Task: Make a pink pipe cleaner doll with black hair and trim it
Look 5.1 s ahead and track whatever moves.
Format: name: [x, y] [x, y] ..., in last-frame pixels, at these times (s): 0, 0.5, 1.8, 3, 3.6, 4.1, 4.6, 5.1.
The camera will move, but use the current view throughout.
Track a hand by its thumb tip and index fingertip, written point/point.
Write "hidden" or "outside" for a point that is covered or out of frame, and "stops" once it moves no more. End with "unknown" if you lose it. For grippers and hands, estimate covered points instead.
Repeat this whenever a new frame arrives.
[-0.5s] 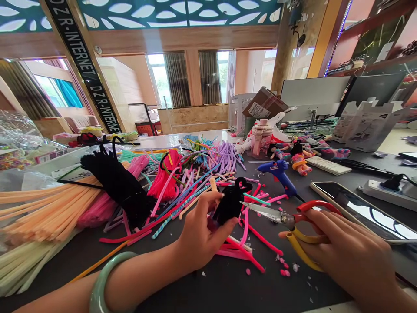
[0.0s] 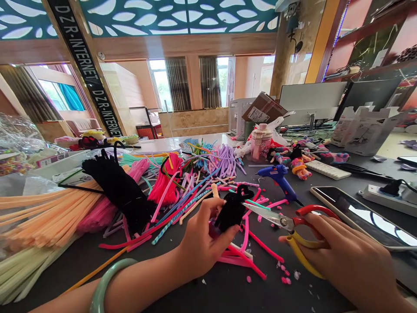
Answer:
pink pipe cleaner doll with black hair: [225, 218] [226, 219] [226, 221] [227, 222] [228, 221] [228, 222] [228, 222] [230, 226]
left hand: [232, 226]/[225, 209] [231, 225]/[226, 208] [233, 230]/[225, 211] [236, 231]/[227, 212] [236, 232]/[227, 212] [238, 235]/[228, 214] [238, 233]/[227, 212] [240, 238]/[230, 214]

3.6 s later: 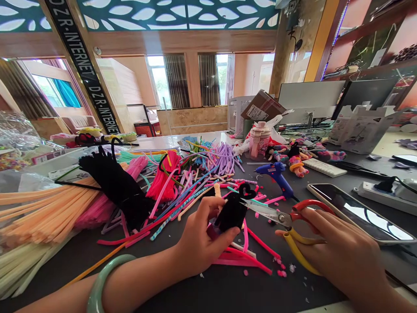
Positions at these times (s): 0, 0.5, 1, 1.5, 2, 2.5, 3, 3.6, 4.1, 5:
pink pipe cleaner doll with black hair: [226, 217] [226, 218] [226, 218] [228, 222] [228, 223] [228, 224] [228, 223] [226, 221] [228, 225] [229, 226]
left hand: [233, 228]/[225, 209] [235, 231]/[226, 210] [235, 229]/[225, 208] [237, 233]/[228, 210] [237, 235]/[228, 212] [236, 236]/[229, 213] [235, 235]/[227, 213] [234, 231]/[227, 211] [237, 237]/[229, 216] [237, 238]/[230, 215]

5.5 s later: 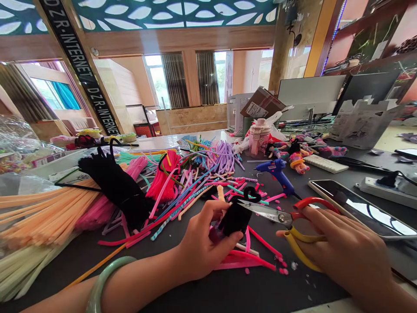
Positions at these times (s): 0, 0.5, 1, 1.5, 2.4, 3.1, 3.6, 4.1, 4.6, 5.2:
pink pipe cleaner doll with black hair: [229, 224] [223, 215] [223, 215] [223, 217] [220, 216] [222, 219] [213, 218] [205, 231] [204, 233] [204, 236]
scissors with red and yellow handles: [291, 221] [289, 219] [289, 219] [289, 218] [288, 219] [289, 220] [295, 214] [289, 225] [287, 228] [284, 231]
left hand: [237, 234]/[229, 213] [230, 218]/[220, 206] [235, 222]/[219, 206] [230, 217]/[218, 202] [230, 214]/[215, 199] [235, 217]/[221, 201] [223, 207]/[223, 200] [216, 227]/[221, 222] [215, 229]/[220, 225] [214, 232]/[220, 227]
right hand: [294, 222]/[299, 218] [294, 220]/[297, 215] [292, 220]/[297, 216] [292, 220]/[297, 214] [291, 220]/[299, 217] [292, 220]/[298, 217] [302, 216]/[305, 213] [294, 219]/[298, 220] [301, 218]/[298, 224] [302, 217]/[296, 227]

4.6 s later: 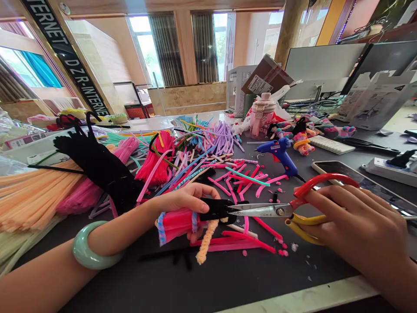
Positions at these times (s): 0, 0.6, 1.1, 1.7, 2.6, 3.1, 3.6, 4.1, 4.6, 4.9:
scissors with red and yellow handles: [289, 210] [286, 214] [285, 216] [283, 216] [284, 217] [284, 217] [282, 217] stops
right hand: [306, 201]/[302, 206] [309, 200]/[300, 209] [301, 206]/[297, 209] [310, 207]/[297, 212] [304, 203]/[300, 212] [300, 205]/[301, 213] [302, 205]/[298, 212] [310, 205]/[298, 212] [303, 205]/[296, 211] [298, 209]/[298, 215]

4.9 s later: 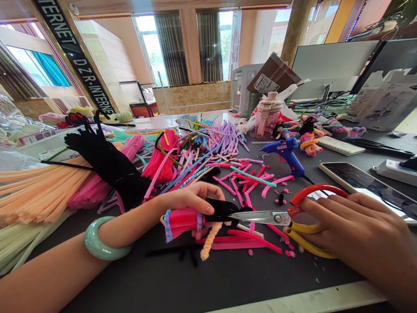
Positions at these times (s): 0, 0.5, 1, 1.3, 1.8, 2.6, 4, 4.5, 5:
right hand: [306, 210]/[305, 215] [296, 212]/[301, 211] [290, 216]/[297, 211] [303, 211]/[295, 208] [305, 211]/[296, 209] [306, 212]/[297, 211] [289, 214]/[296, 209] stops

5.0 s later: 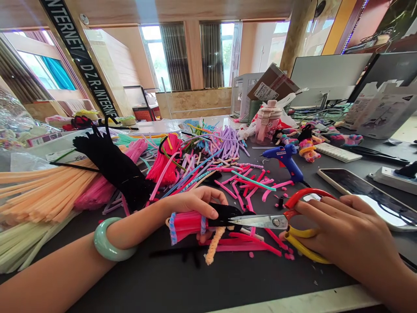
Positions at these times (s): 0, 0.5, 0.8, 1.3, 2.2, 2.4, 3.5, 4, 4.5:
right hand: [288, 217]/[297, 215] [299, 217]/[298, 217] [293, 216]/[298, 216] [291, 217]/[297, 216] [293, 220]/[291, 213] [290, 225]/[291, 215] [285, 226]/[294, 214] [292, 222]/[292, 213] [295, 223]/[291, 207]

